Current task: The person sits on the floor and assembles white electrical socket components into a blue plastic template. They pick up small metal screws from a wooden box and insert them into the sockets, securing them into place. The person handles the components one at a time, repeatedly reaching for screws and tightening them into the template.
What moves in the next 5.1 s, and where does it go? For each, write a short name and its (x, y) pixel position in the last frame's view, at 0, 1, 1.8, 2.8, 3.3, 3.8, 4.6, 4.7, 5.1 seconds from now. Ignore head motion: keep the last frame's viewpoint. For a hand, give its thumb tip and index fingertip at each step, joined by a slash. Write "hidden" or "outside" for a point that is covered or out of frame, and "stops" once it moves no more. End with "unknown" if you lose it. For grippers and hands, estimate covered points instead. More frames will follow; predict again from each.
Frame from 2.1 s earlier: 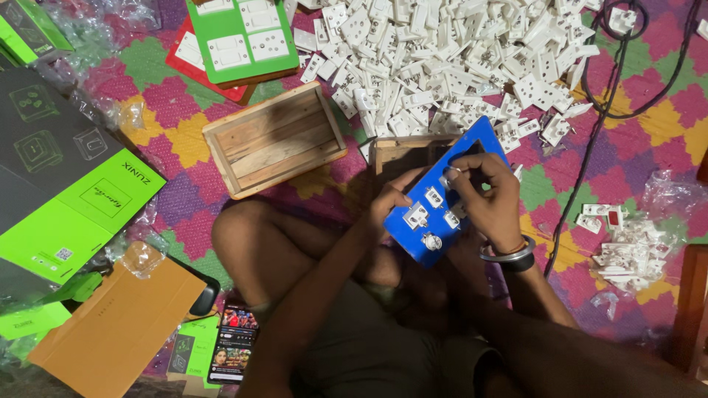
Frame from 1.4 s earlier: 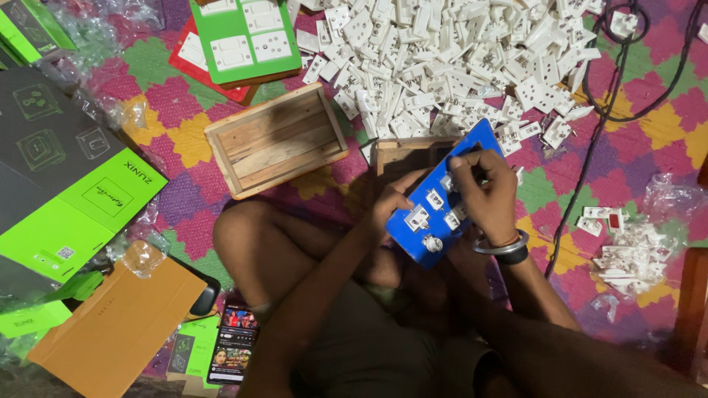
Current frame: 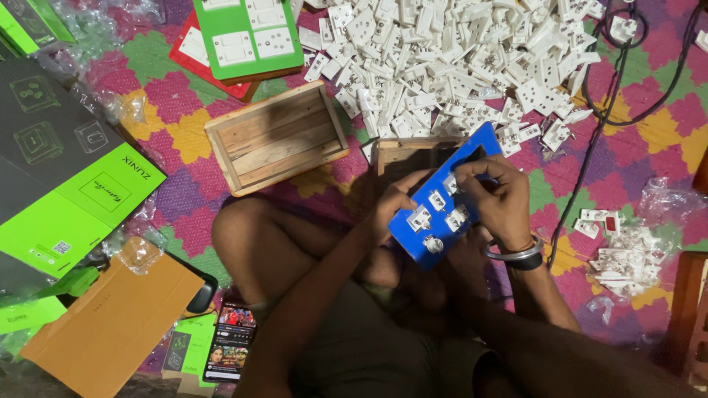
left hand: (411, 203)/(441, 172) (414, 207)/(444, 175) (414, 207)/(443, 173) (417, 211)/(446, 176) (414, 208)/(442, 170) (415, 215)/(444, 172) stops

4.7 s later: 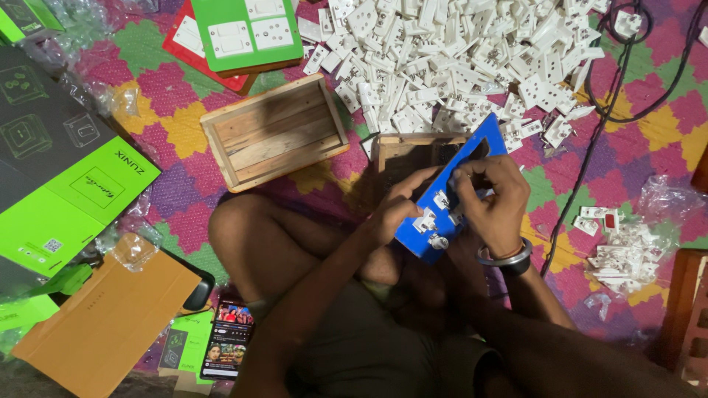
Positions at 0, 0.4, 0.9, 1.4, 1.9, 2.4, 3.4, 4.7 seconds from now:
blue plastic switchboard plate with white sockets: (451, 188) (450, 189) (451, 189) (452, 189) (455, 189) (452, 166) (443, 186) (421, 189)
left hand: (415, 211)/(445, 169) (414, 212)/(443, 169) (415, 215)/(444, 170) (417, 216)/(446, 172) (420, 217)/(448, 171) (431, 237)/(449, 209) (258, 340)/(246, 310) (346, 278)/(307, 223)
right hand: (459, 171)/(467, 170) (454, 179)/(464, 171) (460, 177)/(466, 174) (470, 167)/(475, 168) (469, 166)/(481, 168) (474, 180)/(480, 180) (472, 196)/(467, 192) (478, 223)/(470, 221)

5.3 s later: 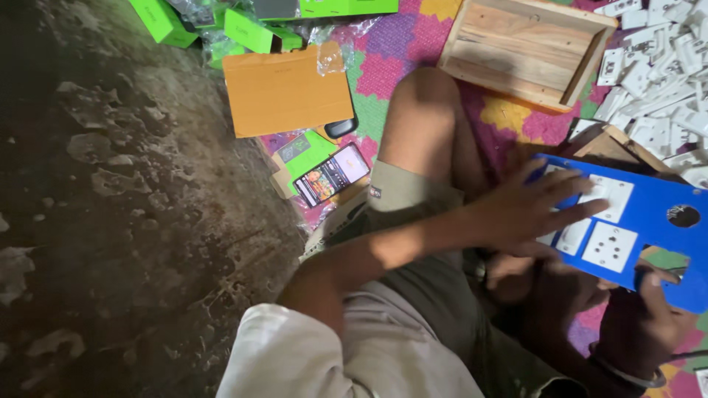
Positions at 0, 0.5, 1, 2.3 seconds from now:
blue plastic switchboard plate with white sockets: (625, 230) (610, 224) (602, 227) (606, 228)
left hand: (567, 260)/(614, 203) (345, 197)/(360, 159) (340, 230)/(343, 173) (357, 157)/(360, 143)
right hand: (648, 280)/(640, 272) (652, 276)/(632, 265) (631, 279)/(619, 267) (653, 292)/(624, 280)

